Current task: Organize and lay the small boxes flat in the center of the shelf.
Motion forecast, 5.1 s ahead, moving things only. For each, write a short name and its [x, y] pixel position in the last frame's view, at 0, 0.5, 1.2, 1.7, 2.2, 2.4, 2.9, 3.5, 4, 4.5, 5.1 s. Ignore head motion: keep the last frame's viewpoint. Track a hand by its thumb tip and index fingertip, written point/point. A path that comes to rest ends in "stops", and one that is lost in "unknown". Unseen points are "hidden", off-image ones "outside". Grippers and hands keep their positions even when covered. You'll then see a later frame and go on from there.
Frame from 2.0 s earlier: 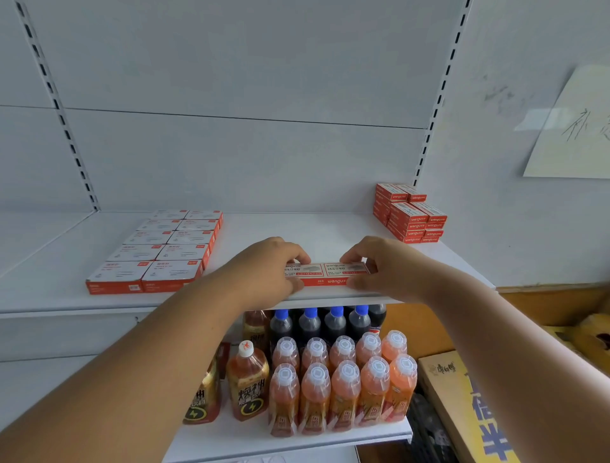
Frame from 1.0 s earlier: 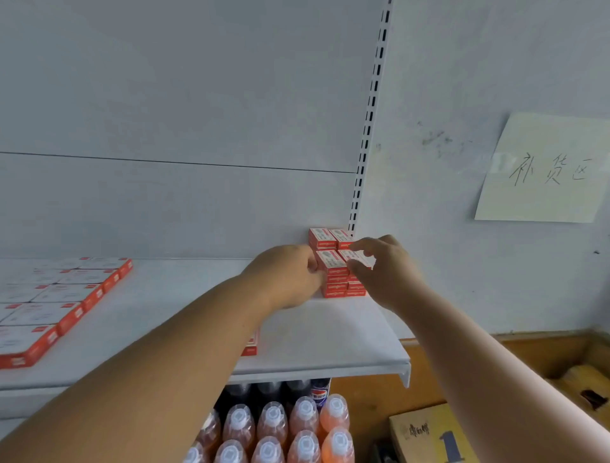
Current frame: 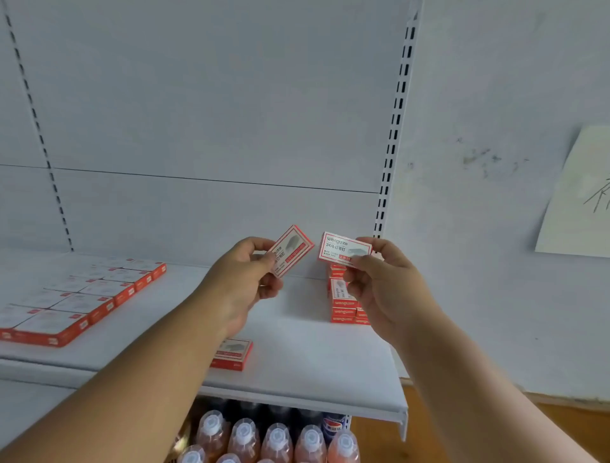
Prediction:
small red and white staple box: [289, 251] [205, 279] [195, 320] [187, 322] [188, 322] [189, 323] [188, 324] [190, 324] hidden hidden hidden
small red and white staple box: [345, 250] [250, 275] [234, 326] [221, 326] [222, 326] [222, 326] [224, 327] [230, 327] hidden hidden [240, 329]
small red and white staple box: [343, 291] [343, 291] [343, 291] [343, 291] [343, 291] [343, 291] [343, 291] [343, 291] [342, 291] [341, 291] [304, 252]
small red and white staple box: hidden [357, 293] [357, 293] [357, 293] [357, 293] [357, 293] [357, 293] [357, 293] [360, 292] [363, 291] [360, 254]
left hand: [270, 257]/[280, 249] [192, 269]/[202, 270] [188, 300]/[203, 299] [194, 344]/[213, 307] [187, 352]/[211, 305] [188, 352]/[213, 308] [192, 355]/[213, 313] [198, 359]/[214, 315] [259, 305]/[272, 286] [344, 286]/[317, 303] [292, 256]/[297, 246]
right hand: [353, 264]/[353, 245] [263, 271]/[260, 265] [244, 315]/[241, 314] [202, 359]/[214, 327] [217, 361]/[221, 341] [217, 359]/[216, 342] [217, 357]/[216, 341] [215, 357]/[217, 338] [305, 294]/[298, 291] [361, 293]/[377, 300] [362, 268]/[356, 255]

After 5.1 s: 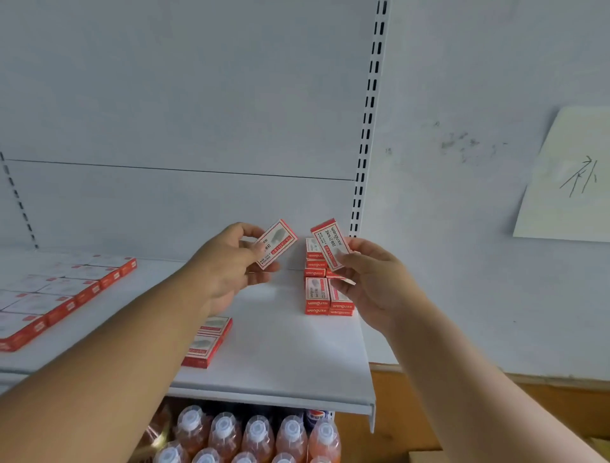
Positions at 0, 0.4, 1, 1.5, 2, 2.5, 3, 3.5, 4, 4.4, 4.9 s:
small red and white staple box: [274, 243] [191, 244] [172, 301] [170, 302] [167, 303] stops
small red and white staple box: [332, 244] [258, 252] [211, 305] [213, 305] [213, 306] stops
small red and white staple box: [317, 290] [317, 290] [317, 290] [317, 290] [317, 290] [317, 291] [317, 292] [290, 252] [205, 250] [176, 279] [192, 288]
small red and white staple box: [340, 295] [340, 295] [340, 295] [340, 295] [340, 295] [340, 293] [339, 291] [338, 251] [251, 261] [226, 287] [217, 292]
left hand: [261, 248]/[267, 238] [180, 245]/[180, 233] [161, 288]/[172, 284] [162, 291]/[176, 288] [159, 293]/[176, 291] [229, 285]/[252, 278] [319, 288]/[301, 294] [285, 251]/[284, 245] [193, 245]/[202, 231] [162, 274]/[173, 277] [174, 284]/[183, 289]
right hand: [334, 258]/[328, 246] [270, 255]/[275, 247] [225, 301]/[232, 298] [223, 300]/[231, 300] [222, 301]/[228, 300] [286, 282]/[286, 278] [340, 290]/[351, 286] [332, 263]/[330, 246] [258, 263]/[251, 251] [237, 279]/[238, 281] [232, 287]/[233, 295]

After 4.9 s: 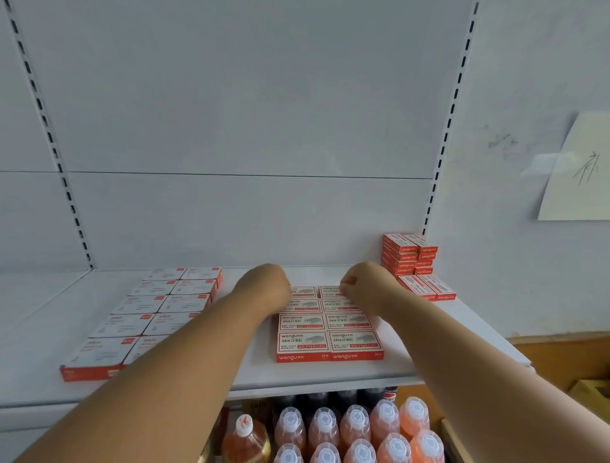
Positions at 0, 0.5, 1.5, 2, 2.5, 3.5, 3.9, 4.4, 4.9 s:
small red and white staple box: [417, 287] [417, 287] [423, 285] [402, 248] [356, 234] [303, 281] stops
small red and white staple box: [437, 286] [437, 286] [442, 283] [425, 262] [391, 242] [332, 279] stops
left hand: [280, 289]/[285, 294] [293, 277]/[290, 268] [426, 291]/[408, 292] [387, 258]/[398, 247] [347, 243]/[351, 227] [282, 277]/[284, 285] [279, 277]/[283, 282] [286, 272]/[284, 269] [350, 250]/[344, 246]
right hand: [342, 285]/[342, 293] [353, 271]/[353, 265] [442, 291]/[436, 278] [432, 264]/[427, 256] [389, 247]/[379, 241] [347, 275]/[354, 283] [347, 278]/[352, 284] [347, 277]/[353, 278] [396, 242]/[389, 236]

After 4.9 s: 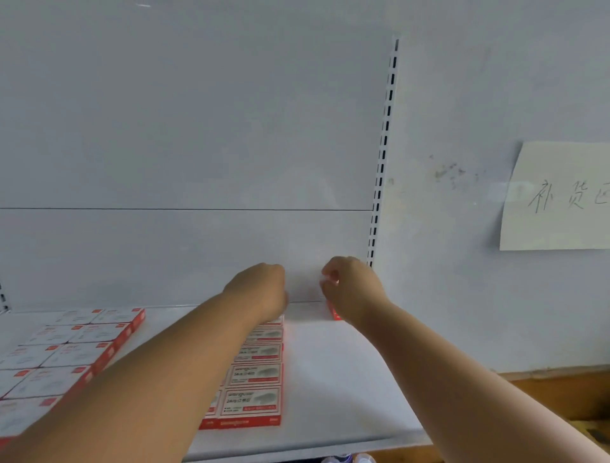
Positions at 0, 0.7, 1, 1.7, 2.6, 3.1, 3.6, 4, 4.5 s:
small red and white staple box: [339, 274] [335, 272] [318, 254] [195, 352] [188, 391] [186, 397] [182, 398] [190, 402] [190, 402]
small red and white staple box: [365, 273] [368, 269] [358, 253] [276, 338] [271, 356] [275, 372] [260, 383] [250, 361] [231, 363]
left hand: [279, 288]/[277, 283] [324, 273]/[328, 281] [308, 262]/[310, 255] [170, 335]/[174, 334] [166, 367]/[171, 358] [183, 400]/[184, 356] [187, 393]/[188, 351] [204, 349]/[212, 334] [204, 363]/[202, 357]
right hand: [327, 279]/[323, 272] [382, 277]/[372, 279] [363, 266]/[360, 258] [289, 339]/[288, 332] [267, 373]/[286, 318] [264, 369]/[289, 330] [254, 367]/[282, 357] [249, 353]/[266, 343] [221, 387]/[231, 340]

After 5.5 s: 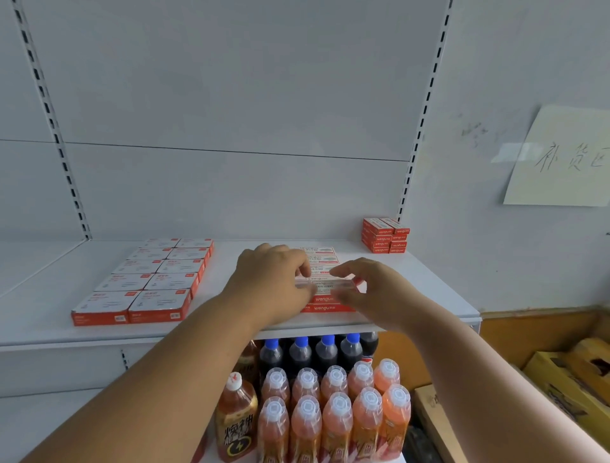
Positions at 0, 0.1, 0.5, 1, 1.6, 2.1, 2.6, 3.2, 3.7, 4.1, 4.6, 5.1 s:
small red and white staple box: [376, 223] [376, 223] [376, 223] [382, 223] [368, 191] [306, 199] [296, 226] [289, 268] [291, 272] stops
small red and white staple box: [396, 224] [396, 224] [396, 224] [396, 223] [402, 203] [356, 209] [342, 234] [332, 268] [328, 273] stops
left hand: [320, 280]/[312, 269] [331, 267]/[324, 256] [381, 237]/[380, 234] [382, 220]/[368, 235] [369, 206]/[367, 195] [319, 203]/[308, 193] [285, 215]/[287, 216] [281, 256]/[273, 264] [285, 263]/[266, 273] [289, 256]/[274, 253] [373, 227]/[364, 230] [373, 228]/[366, 242]
right hand: [333, 287]/[330, 269] [343, 270]/[341, 260] [396, 231]/[390, 224] [402, 227]/[401, 218] [411, 208]/[408, 203] [354, 211]/[355, 203] [340, 236]/[342, 214] [339, 258]/[345, 264] [335, 266]/[342, 257] [339, 253]/[344, 258] [398, 228]/[394, 223] [404, 232]/[402, 221]

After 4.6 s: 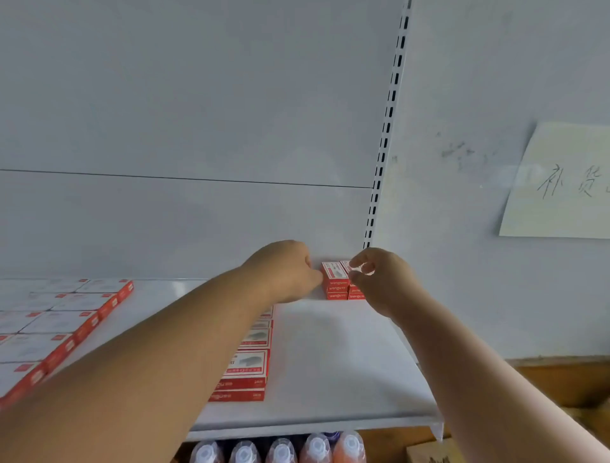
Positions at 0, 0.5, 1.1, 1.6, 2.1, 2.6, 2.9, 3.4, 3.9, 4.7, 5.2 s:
small red and white staple box: [335, 271] [331, 273] [312, 230] [235, 244] [207, 277] [209, 312] [210, 313] hidden hidden [206, 317] [206, 317]
small red and white staple box: [355, 271] [363, 266] [358, 242] [291, 256] [262, 286] [247, 314] stops
small red and white staple box: hidden hidden [334, 277] [334, 277] [334, 277] [334, 277] [334, 277] [334, 278] [334, 280] [285, 241] [209, 293]
small red and white staple box: hidden hidden [356, 281] [356, 281] [356, 281] [356, 281] [356, 281] [355, 279] [354, 278] [330, 245] [257, 292]
left hand: [313, 272]/[306, 275] [329, 268]/[318, 287] [319, 239]/[317, 227] [232, 240]/[222, 226] [192, 268]/[190, 256] [199, 308]/[179, 317] [203, 312]/[182, 316] [250, 284]/[247, 285] [336, 265]/[317, 278] [278, 247]/[286, 236] [195, 288]/[212, 288]
right hand: [352, 271]/[349, 265] [366, 274]/[366, 259] [361, 254]/[352, 238] [301, 260]/[302, 250] [278, 283]/[271, 278] [258, 311]/[259, 309] [258, 311]/[258, 314] [302, 272]/[303, 278] [354, 280]/[364, 277] [335, 255]/[325, 247] [271, 281]/[261, 286]

